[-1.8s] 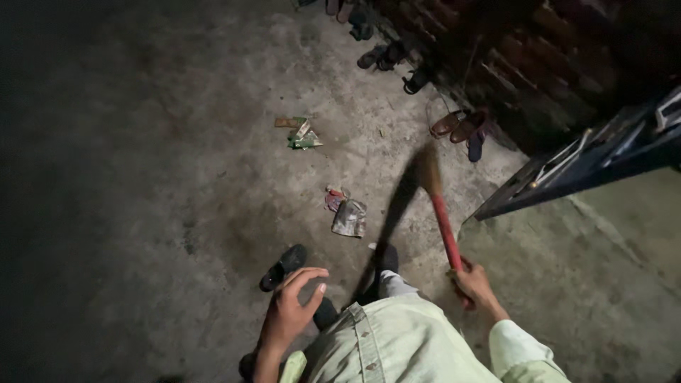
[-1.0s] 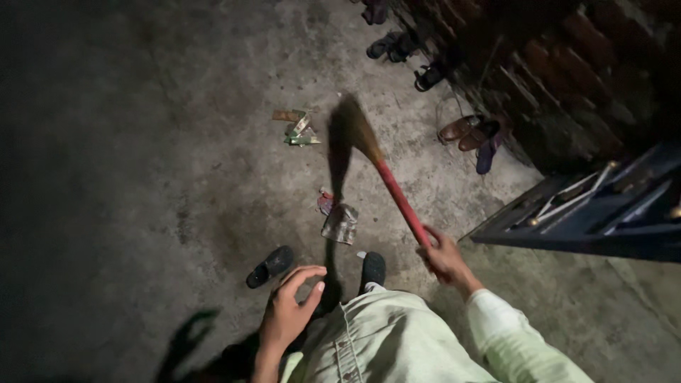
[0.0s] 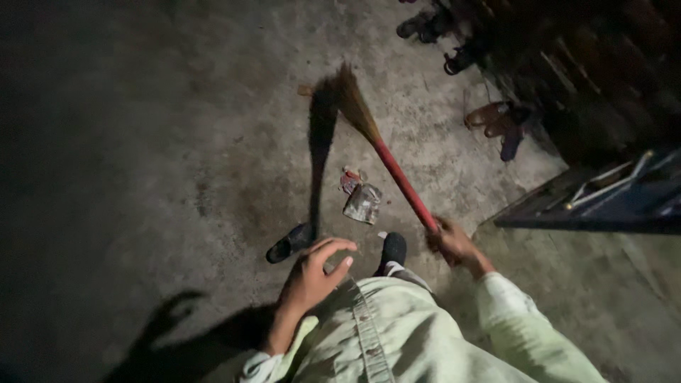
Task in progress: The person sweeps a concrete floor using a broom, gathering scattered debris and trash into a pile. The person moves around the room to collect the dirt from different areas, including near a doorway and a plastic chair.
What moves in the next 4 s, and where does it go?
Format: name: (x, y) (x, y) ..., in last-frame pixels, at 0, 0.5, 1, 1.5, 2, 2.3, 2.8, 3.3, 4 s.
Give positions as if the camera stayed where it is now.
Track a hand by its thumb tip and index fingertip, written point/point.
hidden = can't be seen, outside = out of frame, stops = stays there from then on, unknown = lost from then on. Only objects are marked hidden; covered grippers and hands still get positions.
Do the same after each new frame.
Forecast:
grass broom with red handle: (384, 154) (416, 331) (338, 191) (394, 216) (440, 186) (397, 102) (396, 166) (375, 134) (283, 134)
silver foil packet: (363, 203) (363, 203) (309, 146) (303, 117) (303, 117) (299, 105) (233, 96) (293, 3) (293, 3)
crumpled red wrapper: (350, 181) (350, 181) (350, 181) (350, 181) (350, 181) (333, 125) (296, 3) stops
left hand: (349, 259)/(350, 246) (291, 263)/(295, 253) (275, 280)/(280, 268) (319, 247)/(320, 237) (420, 227)/(413, 218) (411, 240)/(402, 232) (390, 224)/(383, 215) (302, 215)/(301, 203) (213, 214)/(212, 214)
right hand: (429, 230)/(426, 220) (419, 373)/(421, 382) (354, 247)/(355, 251) (483, 284)/(483, 272) (481, 159)/(475, 153) (443, 112)/(439, 106) (487, 168)/(469, 156) (438, 159)/(426, 143) (333, 139)/(335, 135)

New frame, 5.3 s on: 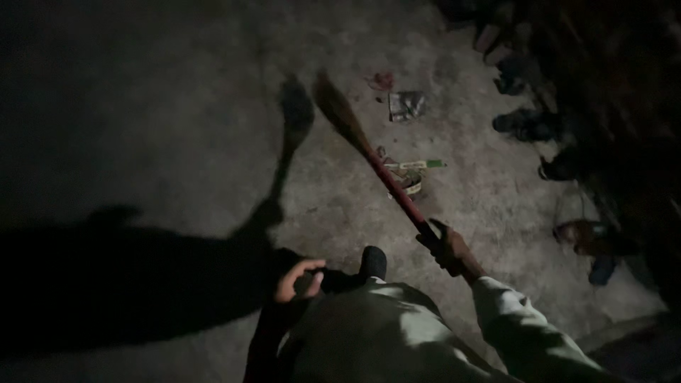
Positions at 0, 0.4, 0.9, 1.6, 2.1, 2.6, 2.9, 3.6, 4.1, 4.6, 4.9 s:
grass broom with red handle: (379, 168) (421, 249) (406, 237) (408, 128) (394, 226) (357, 94) (361, 111) (355, 139) (352, 73) (365, 214) (350, 174)
silver foil packet: (405, 105) (405, 105) (405, 105) (394, 63) (344, 50) stops
long green and white carton strip: (415, 165) (415, 165) (415, 165) (383, 57) (370, 31) outside outside stops
dark crumpled wrapper: hidden hidden hidden hidden hidden hidden (332, 4) (332, 4) outside outside outside
left hand: (320, 270)/(321, 259) (274, 225)/(281, 215) (244, 209)/(252, 201) (310, 91)/(318, 86) (298, 69)/(308, 68) (266, 23)/(278, 23) (264, 10)/(275, 9) (244, 17)/(256, 18) (255, 20)/(265, 21) (265, 38)/(276, 36) (255, 43)/(266, 43)
right hand: (421, 236)/(428, 218) (406, 321)/(415, 322) (379, 251)/(384, 260) (388, 207)/(406, 197) (355, 242)/(361, 247) (330, 143)/(338, 144) (302, 184)/(329, 172) (313, 169)/(323, 168) (317, 147)/(336, 135) (323, 239)/(335, 242) (321, 201)/(324, 205)

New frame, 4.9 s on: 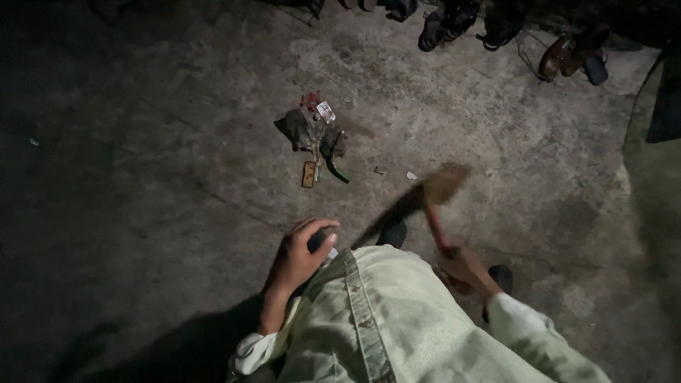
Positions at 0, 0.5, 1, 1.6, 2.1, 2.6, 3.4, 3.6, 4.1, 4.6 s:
grass broom with red handle: (434, 217) (350, 159) (440, 210) (325, 170) (332, 208) (339, 186) (356, 165) (368, 163) (286, 82) (282, 107)
silver foil packet: (301, 129) (301, 129) (301, 129) (301, 129) (228, 121) (209, 65) (209, 65) (209, 65) (206, 4) (21, 14)
long green and white carton strip: (318, 152) (305, 154) (303, 127) stops
small brown cardboard piece: (309, 174) (309, 174) (309, 174) (309, 174) (309, 174) (287, 160) (305, 158) stops
left hand: (333, 236)/(333, 224) (310, 232)/(311, 219) (335, 218)/(334, 205) (286, 245)/(285, 233) (267, 236)/(269, 225) (234, 253)/(236, 240) (243, 212)/(245, 203) (253, 198)/(257, 190) (206, 149)/(208, 142) (149, 133)/(158, 127)
right hand: (444, 261)/(445, 260) (390, 220)/(388, 198) (474, 278)/(473, 255) (360, 206)/(361, 197) (420, 247)/(394, 228) (395, 206)/(388, 194) (406, 244)/(415, 222) (387, 205)/(391, 205) (303, 114)/(303, 109) (311, 177)/(325, 156)

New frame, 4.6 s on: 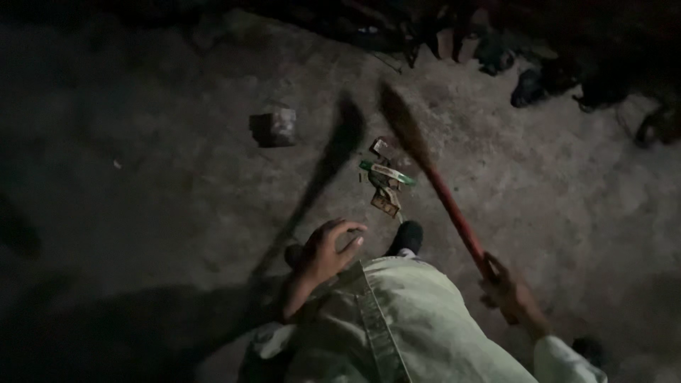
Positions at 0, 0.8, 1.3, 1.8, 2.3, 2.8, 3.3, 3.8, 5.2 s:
grass broom with red handle: (442, 194) (328, 182) (312, 149) (324, 123) (284, 132) (376, 244) (255, 177) (305, 199) (406, 288)
silver foil packet: (279, 124) (218, 122) (197, 121) (160, 167) stops
crumpled red wrapper: (383, 148) (320, 112) (192, 75) (228, 104) stops
long green and white carton strip: (386, 172) (331, 158) (287, 147) (290, 152) (290, 152) (290, 152) (277, 168) (225, 172) (212, 202)
dark crumpled wrapper: (319, 149) (319, 149) (319, 149) (319, 149) (319, 149) (319, 149) (285, 146) (243, 143) (200, 148)
left hand: (360, 240)/(363, 230) (228, 255)/(234, 245) (235, 200)/(240, 193) (220, 204)/(226, 198) (212, 191)/(218, 185) (144, 209)/(157, 204) (111, 221)/(126, 211) (138, 223)/(149, 213) (206, 245)/(214, 233)
right hand: (481, 279)/(489, 253) (335, 237)/(337, 223) (347, 231)/(348, 222) (323, 176)/(322, 168) (319, 198)/(324, 189) (354, 270)/(356, 274) (262, 234)/(269, 228) (300, 288)/(322, 273) (379, 329)/(385, 329)

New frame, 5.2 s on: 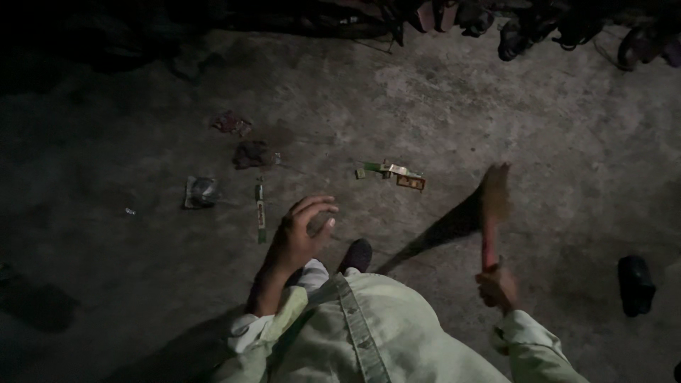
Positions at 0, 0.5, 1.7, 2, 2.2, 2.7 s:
grass broom with red handle: (491, 232) (375, 198) (357, 177) (416, 188) (382, 188) (311, 183)
torn green and white carton piece: (392, 169) (314, 157) (268, 164) (246, 168) (246, 168) hidden
left hand: (332, 222)/(333, 210) (335, 203)/(331, 179) (302, 224)/(298, 207) (299, 231)/(294, 215) (299, 230)/(294, 214) (276, 229)/(270, 214)
right hand: (477, 277)/(482, 277) (424, 267)/(423, 243) (405, 247)/(410, 222) (421, 234)/(423, 229) (391, 230)/(393, 225) (376, 241)/(374, 221)

